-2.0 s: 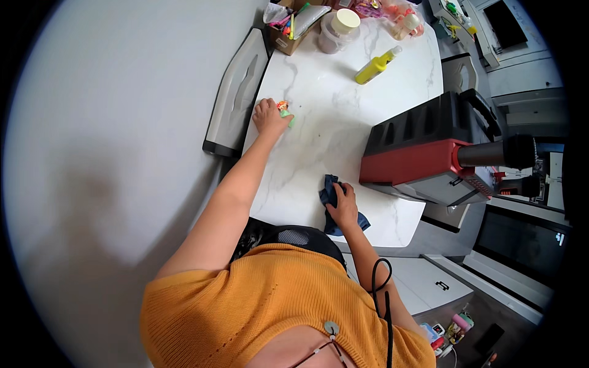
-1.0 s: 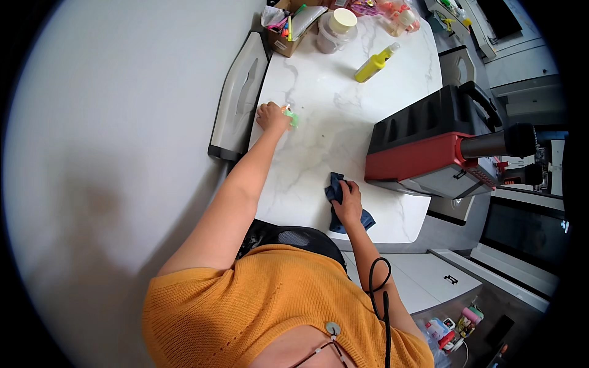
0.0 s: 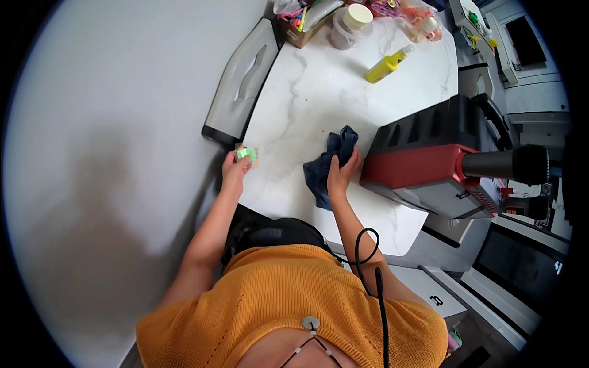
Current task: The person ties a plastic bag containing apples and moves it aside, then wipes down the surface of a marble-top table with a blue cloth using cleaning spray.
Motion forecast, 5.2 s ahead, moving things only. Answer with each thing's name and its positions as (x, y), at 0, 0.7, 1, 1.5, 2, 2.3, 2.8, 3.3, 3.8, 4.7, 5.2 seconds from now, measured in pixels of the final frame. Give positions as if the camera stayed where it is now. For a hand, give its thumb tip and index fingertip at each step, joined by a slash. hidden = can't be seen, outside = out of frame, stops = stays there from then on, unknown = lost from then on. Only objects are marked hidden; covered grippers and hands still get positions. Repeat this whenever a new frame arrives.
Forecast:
blue cloth: (329, 166) (303, 125) (292, 142) (298, 177) (298, 202) (298, 202) (298, 202) (298, 202) (298, 202) (298, 202) (300, 178)
crumpled green and orange wrappers: (246, 154) (241, 155) (243, 155) (249, 155) (256, 163) (267, 168) (261, 165) (256, 175) (246, 174) (255, 160) (251, 171)
left hand: (249, 155)/(245, 151) (239, 157)/(239, 151) (239, 157)/(241, 151) (245, 158)/(246, 152) (251, 164)/(253, 162) (263, 167)/(264, 167) (244, 168)/(255, 165) (252, 171)/(256, 165) (237, 168)/(243, 163) (247, 159)/(252, 154) (240, 168)/(245, 162)
right hand: (333, 157)/(354, 146) (320, 124)/(314, 107) (305, 144)/(294, 130) (308, 175)/(296, 163) (275, 157)/(272, 150) (273, 161)/(274, 159) (274, 162)/(274, 163) (282, 155)/(284, 155) (287, 116)/(287, 113) (259, 168)/(259, 162) (307, 156)/(304, 138)

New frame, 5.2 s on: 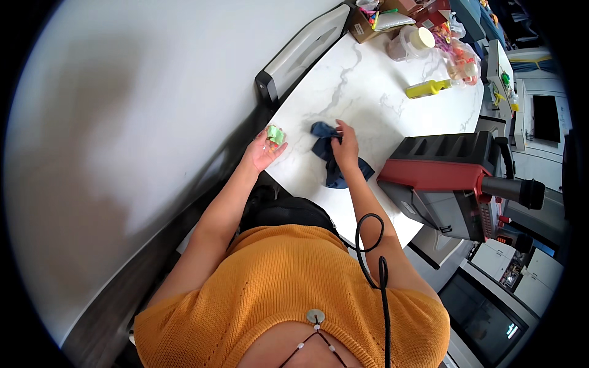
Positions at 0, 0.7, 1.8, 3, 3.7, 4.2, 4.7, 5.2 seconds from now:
blue cloth: (332, 155) (354, 152) (359, 150) (346, 64) (299, 112) (280, 171) (344, 97) (329, 76)
crumpled green and orange wrappers: (275, 136) (276, 140) (292, 137) (252, 139) (235, 162) (223, 176) (240, 165) (239, 156)
left hand: (265, 129)/(272, 125) (266, 133)/(273, 130) (283, 131)/(291, 128) (240, 135)/(247, 131) (224, 160)/(229, 154) (213, 175)/(217, 169) (229, 163)/(235, 159) (229, 153)/(235, 147)
right hand: (335, 139)/(339, 122) (359, 144)/(362, 129) (302, 150)/(302, 146) (346, 60)/(350, 47) (299, 112)/(296, 97) (285, 178)/(273, 168) (346, 95)/(353, 81) (326, 74)/(328, 59)

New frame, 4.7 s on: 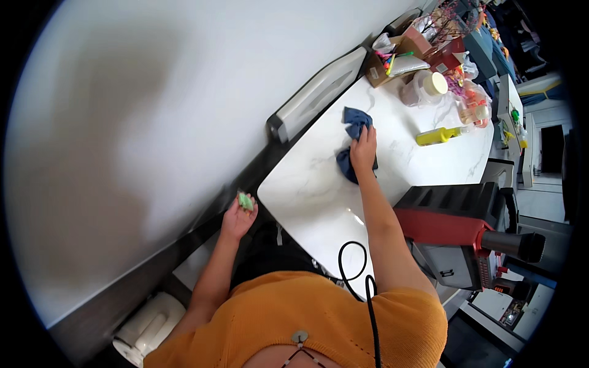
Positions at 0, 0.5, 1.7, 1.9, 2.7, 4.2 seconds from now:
blue cloth: (354, 143) (341, 120) (338, 126) (300, 133) (356, 60) (360, 120)
crumpled green and orange wrappers: (246, 201) (246, 192) (257, 180) (258, 181) (254, 174) (261, 168)
left hand: (235, 198)/(241, 194) (236, 188)/(243, 184) (248, 173)/(254, 170) (248, 176)/(255, 172) (243, 169)/(250, 165) (250, 162)/(257, 159)
right hand: (357, 140)/(364, 126) (338, 117)/(342, 102) (312, 121)/(307, 106) (307, 126)/(301, 112) (361, 63)/(359, 50) (375, 85)/(382, 81)

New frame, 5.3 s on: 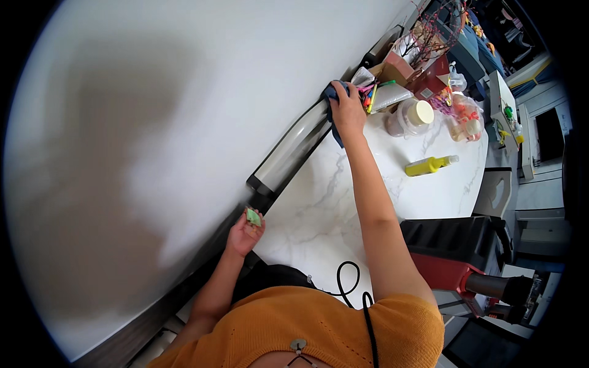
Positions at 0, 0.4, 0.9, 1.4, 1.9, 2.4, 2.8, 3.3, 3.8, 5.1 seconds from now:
blue cloth: (334, 103) (337, 105) (328, 121) (332, 109) (277, 156) (297, 140) (262, 179) (282, 175) (259, 200) (272, 234)
crumpled green and orange wrappers: (253, 217) (249, 219) (253, 222) (249, 215) (255, 219) (252, 219) (248, 226) (244, 227) stops
left hand: (242, 213)/(247, 209) (238, 214)/(244, 210) (242, 216)/(248, 213) (238, 210)/(244, 207) (244, 213)/(251, 210) (242, 215)/(248, 211) (238, 223)/(244, 218) (234, 223)/(240, 219) stops
right hand: (336, 100)/(340, 82) (342, 83)/(350, 74) (334, 101)/(333, 91) (337, 94)/(340, 83) (284, 160)/(282, 142) (303, 143)/(302, 125) (267, 181)/(263, 168) (287, 169)/(282, 155) (265, 199)/(256, 191) (274, 222)/(267, 210)

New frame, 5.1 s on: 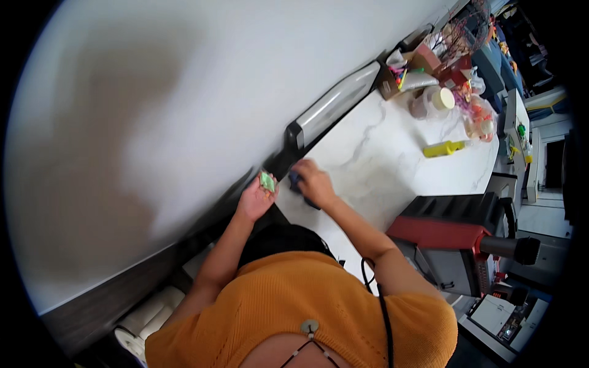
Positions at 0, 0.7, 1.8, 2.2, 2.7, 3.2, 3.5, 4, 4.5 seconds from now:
blue cloth: (298, 186) (305, 151) (320, 132) (343, 114) (323, 134) (329, 132) (329, 146) (328, 141) (348, 121)
crumpled green and orange wrappers: (268, 182) (272, 178) (272, 174) (275, 173) (280, 173) (274, 178) (273, 177) (268, 174) (279, 172)
left hand: (257, 176)/(263, 172) (262, 173)/(268, 168) (260, 169)/(267, 164) (265, 167)/(272, 163) (270, 167)/(276, 163) (263, 172)/(271, 168) (262, 171)/(269, 167) (258, 169)/(265, 165) (268, 167)/(275, 163)
right hand: (301, 174)/(297, 161) (306, 151)/(309, 142) (316, 134)/(321, 124) (353, 101)/(356, 92) (324, 126)/(321, 118) (330, 124)/(333, 112) (328, 126)/(325, 117) (332, 131)/(331, 119) (357, 114)/(356, 101)

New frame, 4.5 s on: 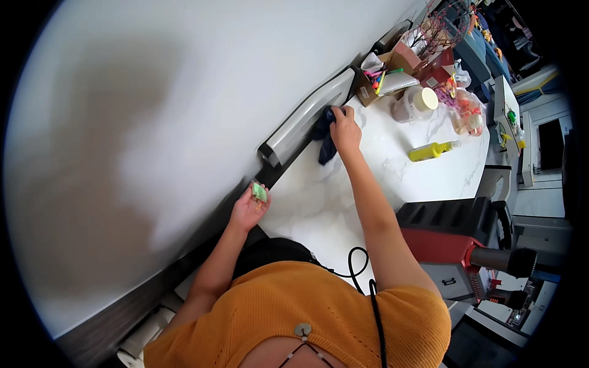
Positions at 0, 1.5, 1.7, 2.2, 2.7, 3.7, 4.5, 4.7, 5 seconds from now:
blue cloth: (326, 134) (327, 135) (332, 127) (328, 107) (337, 93) (326, 120) (330, 116) (331, 110) (329, 119)
right hand: (335, 126)/(333, 112) (330, 127)/(329, 113) (342, 118)/(347, 105) (324, 110)/(335, 93) (337, 93)/(349, 79) (337, 107)/(345, 97) (340, 103)/(346, 92) (343, 95)/(351, 83) (338, 107)/(346, 96)

